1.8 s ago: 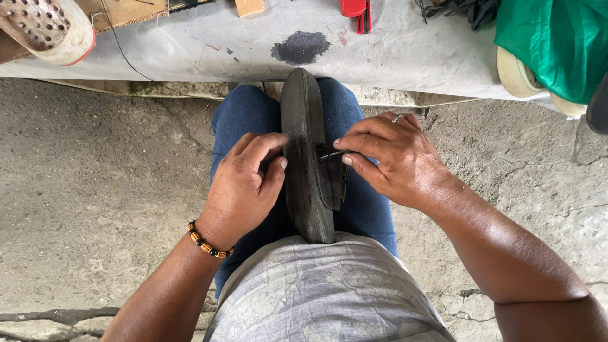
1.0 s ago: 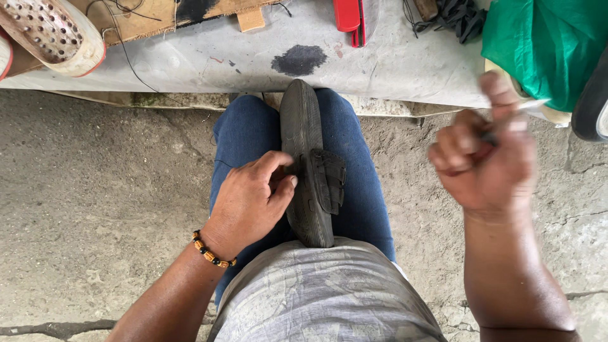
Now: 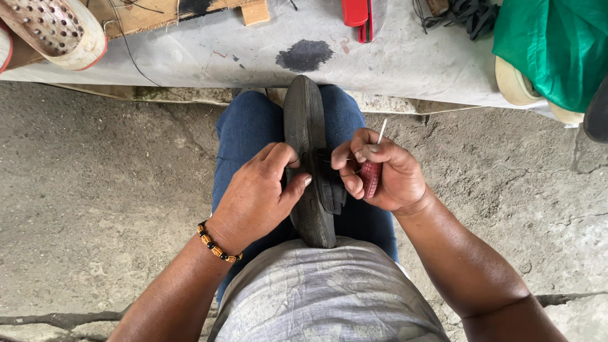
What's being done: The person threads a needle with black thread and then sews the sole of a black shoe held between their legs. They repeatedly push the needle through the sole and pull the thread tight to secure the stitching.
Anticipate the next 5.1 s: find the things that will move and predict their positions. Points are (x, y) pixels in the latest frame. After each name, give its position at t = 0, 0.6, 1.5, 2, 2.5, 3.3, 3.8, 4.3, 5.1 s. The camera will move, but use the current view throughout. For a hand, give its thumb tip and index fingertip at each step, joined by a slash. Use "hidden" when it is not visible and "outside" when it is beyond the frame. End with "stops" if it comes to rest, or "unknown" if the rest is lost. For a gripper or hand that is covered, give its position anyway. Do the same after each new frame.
red-handled sewing awl: (372, 166) (361, 163) (362, 177) (351, 176) (356, 169) (351, 169) (350, 167) (345, 169) (359, 167)
black thread: (330, 161) (323, 165) (269, 157) (239, 151) (239, 151) (239, 151) (239, 151) (310, 175) (317, 173)
left hand: (304, 178)/(294, 166) (303, 172)/(272, 170) (284, 174)/(282, 148) (310, 184)/(309, 162) (315, 183)/(313, 162) (317, 183)/(314, 164) (315, 182)/(313, 161) (298, 181)/(308, 179) (308, 180)/(308, 168)
right hand: (367, 151)/(365, 159) (348, 153)/(348, 161) (359, 186)/(347, 164) (350, 180)/(332, 167) (350, 174)/(336, 173) (349, 176)/(342, 173) (342, 175)/(338, 168) (336, 180)/(340, 165) (331, 173)/(366, 163)

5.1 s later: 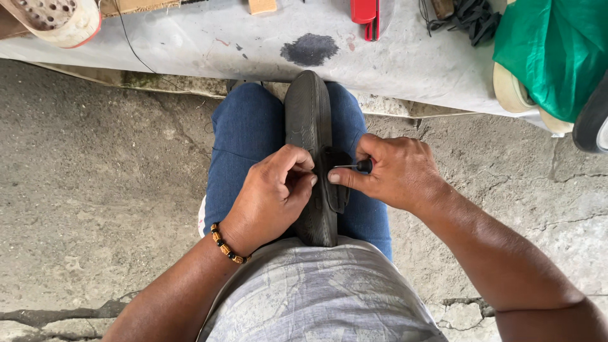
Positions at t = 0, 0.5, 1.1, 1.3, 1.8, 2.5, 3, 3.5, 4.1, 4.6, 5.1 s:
red-handled sewing awl: (362, 166) (402, 149) (360, 162) (352, 157) (365, 168) (359, 165) (355, 166) (348, 167) (364, 181) (355, 181) (354, 177)
black thread: (318, 170) (353, 151) (289, 160) (328, 162) (340, 166) (320, 171) (327, 168) (324, 170) (276, 164) (232, 159) (232, 159)
left hand: (311, 176)/(311, 164) (335, 196)/(316, 146) (240, 145)/(243, 130) (283, 166)/(293, 145) (307, 175)/(317, 161) (315, 192)/(298, 196) (307, 178)/(289, 171) (308, 175)/(276, 173) (288, 174)/(289, 147) (315, 184)/(315, 162) (321, 182)/(318, 160)
right hand: (334, 170)/(368, 162) (379, 141)/(388, 152) (354, 168)/(345, 151) (354, 160)/(347, 150) (374, 170)/(356, 173) (340, 168)/(334, 152) (340, 170)/(339, 168) (337, 170)/(338, 166) (360, 192)/(349, 169) (353, 184)/(336, 169) (351, 177)/(337, 172)

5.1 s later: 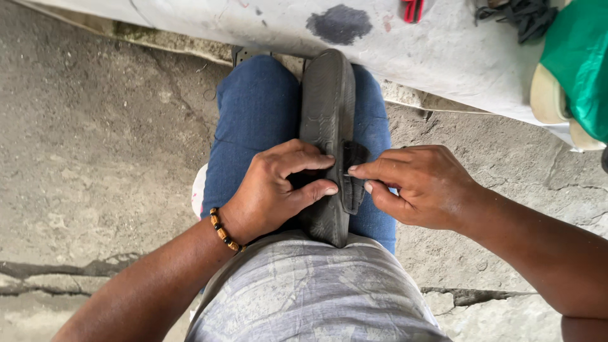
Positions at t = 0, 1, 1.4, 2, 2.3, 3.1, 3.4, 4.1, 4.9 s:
black slide sandal: (331, 149) (331, 162) (333, 160) (337, 164) (336, 161) (333, 160) (335, 158) (336, 163) (328, 159)
red-handled sewing awl: (372, 181) (366, 175) (369, 177) (385, 175) (423, 155) (369, 168) (378, 172) (418, 177) (368, 176)
black thread: (237, 145) (316, 184) (337, 177) (346, 164) (369, 151) (342, 170) (349, 171) (384, 133) (335, 173)
left hand: (336, 182)/(335, 158) (300, 192)/(307, 197) (327, 195)/(335, 181) (353, 203)/(332, 152) (348, 201)/(332, 152) (304, 176)/(318, 155) (323, 184)/(329, 169) (322, 198)/(304, 200) (320, 184)/(289, 176)
right hand: (368, 180)/(354, 173) (358, 186)/(358, 169) (353, 188)/(356, 169) (349, 180)/(386, 173) (403, 144)/(407, 155) (372, 171)/(368, 161) (380, 173)/(372, 164) (387, 184)/(382, 160) (352, 177)/(352, 176)

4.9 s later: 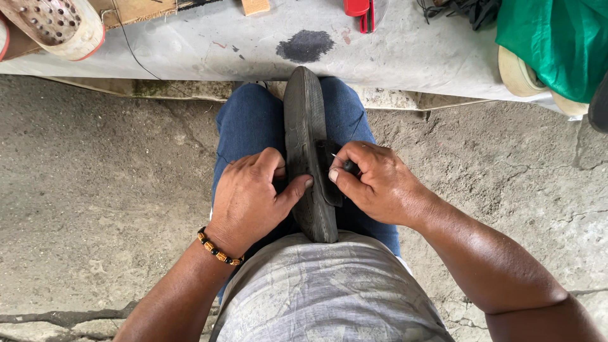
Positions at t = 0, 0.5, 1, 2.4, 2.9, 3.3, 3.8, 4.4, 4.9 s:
red-handled sewing awl: (350, 166) (378, 156) (355, 180) (347, 180) (356, 174) (367, 177) (354, 179) (349, 180) (353, 174)
black thread: (323, 171) (233, 159) stops
left hand: (307, 180)/(279, 177) (263, 152)/(244, 137) (311, 189)/(310, 165) (322, 187)/(319, 165) (323, 188)/(321, 166) (322, 189)/(318, 164) (326, 188)/(322, 167) (323, 187)/(320, 167) (304, 182)/(306, 165)
right hand: (336, 169)/(336, 169) (376, 166)/(361, 156) (355, 187)/(339, 171) (351, 180)/(337, 176) (354, 181)/(340, 178) (367, 183)/(346, 172) (355, 182)/(337, 175) (349, 179)/(339, 177) (348, 186)/(342, 171)

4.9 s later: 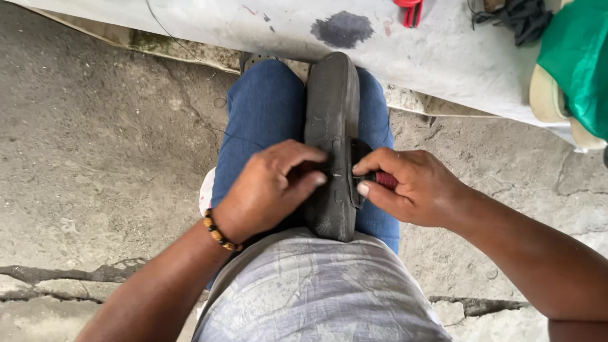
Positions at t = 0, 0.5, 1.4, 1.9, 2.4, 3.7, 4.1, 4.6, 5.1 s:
red-handled sewing awl: (373, 177) (369, 177) (383, 178) (384, 186) (414, 189) (461, 198) (385, 176) (377, 176) (373, 178)
black thread: (245, 141) (326, 174) (338, 176) (359, 174) (374, 174) (410, 167) (343, 190) (344, 174) (343, 177)
left hand: (322, 178)/(328, 161) (317, 177)/(327, 172) (332, 179)/(334, 172) (347, 194)/(333, 152) (341, 190)/(334, 148) (326, 180)/(333, 172) (326, 211)/(298, 220) (326, 182)/(309, 171) (333, 185)/(315, 154)
right hand: (365, 189)/(362, 172) (360, 182)/(360, 171) (353, 178)/(389, 175) (389, 183)/(375, 174) (421, 182)/(405, 177) (469, 188)/(450, 191) (363, 176)/(359, 154) (359, 177)/(358, 173) (353, 178)/(356, 169)

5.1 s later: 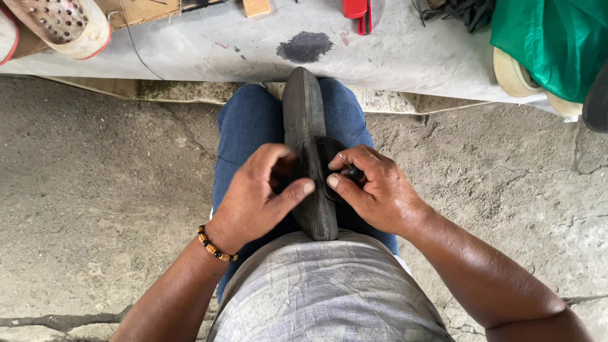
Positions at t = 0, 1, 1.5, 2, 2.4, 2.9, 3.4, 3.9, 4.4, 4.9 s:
red-handled sewing awl: (351, 172) (352, 190) (349, 188) (347, 186) (355, 184) (357, 183) (359, 184) (359, 184) (354, 185) (361, 186)
black thread: (323, 175) (260, 170) (229, 168) stops
left hand: (312, 182)/(293, 157) (292, 190)/(292, 163) (306, 194)/(305, 170) (319, 194)/(316, 172) (322, 192)/(321, 171) (323, 193)/(322, 173) (323, 191)/(322, 172) (324, 191)/(323, 172) (324, 191)/(321, 173) (313, 191)/(312, 166)
right hand: (332, 175)/(334, 166) (348, 201)/(337, 178) (347, 194)/(331, 180) (351, 185)/(334, 183) (354, 190)/(340, 185) (356, 193)/(343, 191) (356, 191)/(343, 187) (354, 195)/(343, 191) (352, 191)/(342, 186) (362, 197)/(343, 181)

